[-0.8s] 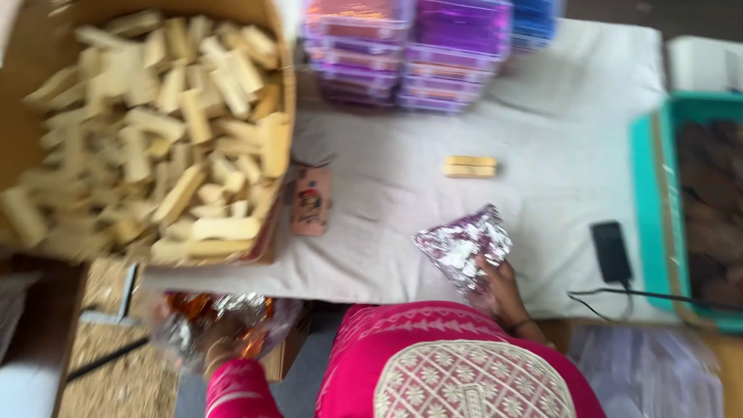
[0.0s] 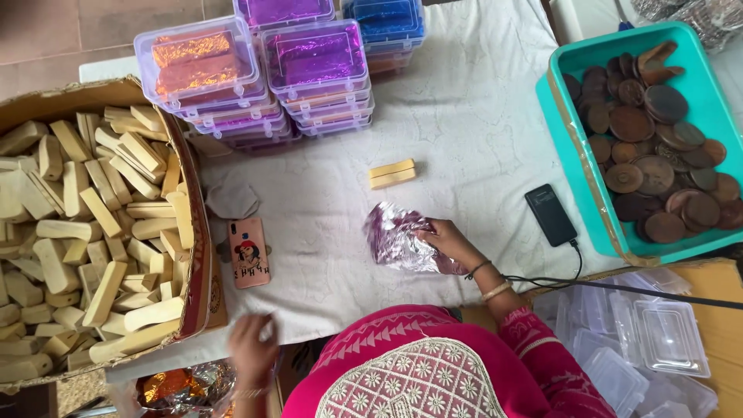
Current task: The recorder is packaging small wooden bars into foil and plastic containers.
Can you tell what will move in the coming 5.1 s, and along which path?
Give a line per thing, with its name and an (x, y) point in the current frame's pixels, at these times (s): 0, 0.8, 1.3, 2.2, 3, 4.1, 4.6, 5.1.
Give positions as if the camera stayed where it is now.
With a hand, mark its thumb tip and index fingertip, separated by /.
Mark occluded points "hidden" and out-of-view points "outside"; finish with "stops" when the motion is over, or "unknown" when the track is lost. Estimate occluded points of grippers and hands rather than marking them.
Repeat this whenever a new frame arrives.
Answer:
purple and silver foil sheet: (403, 239) (408, 230) (411, 221) (407, 213) (408, 217) (414, 207) (412, 219) (414, 222)
pair of small wooden bars: (392, 174) (392, 174) (392, 174) (392, 174) (391, 168) (413, 222) (411, 221) hidden
left hand: (274, 316)/(272, 318) (364, 250)/(356, 239) (403, 263)/(411, 238) (402, 277)/(409, 253) (389, 187)/(379, 167) (401, 235)/(402, 207) (400, 238)/(397, 210) (411, 232)/(403, 196)
right hand: (417, 231)/(418, 229) (457, 198)/(461, 184) (429, 233)/(424, 210) (434, 235)/(422, 213) (426, 251)/(420, 210) (430, 208)/(438, 189) (422, 201)/(421, 193) (430, 235)/(424, 226)

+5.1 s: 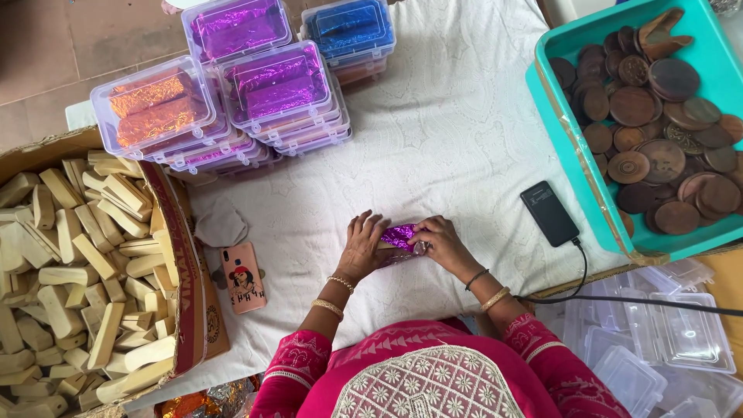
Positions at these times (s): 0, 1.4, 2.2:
left hand: (396, 252)/(385, 217) (379, 254)/(396, 241) (379, 252)/(392, 232)
right hand: (418, 252)/(410, 243) (409, 245)/(411, 216) (416, 244)/(418, 216)

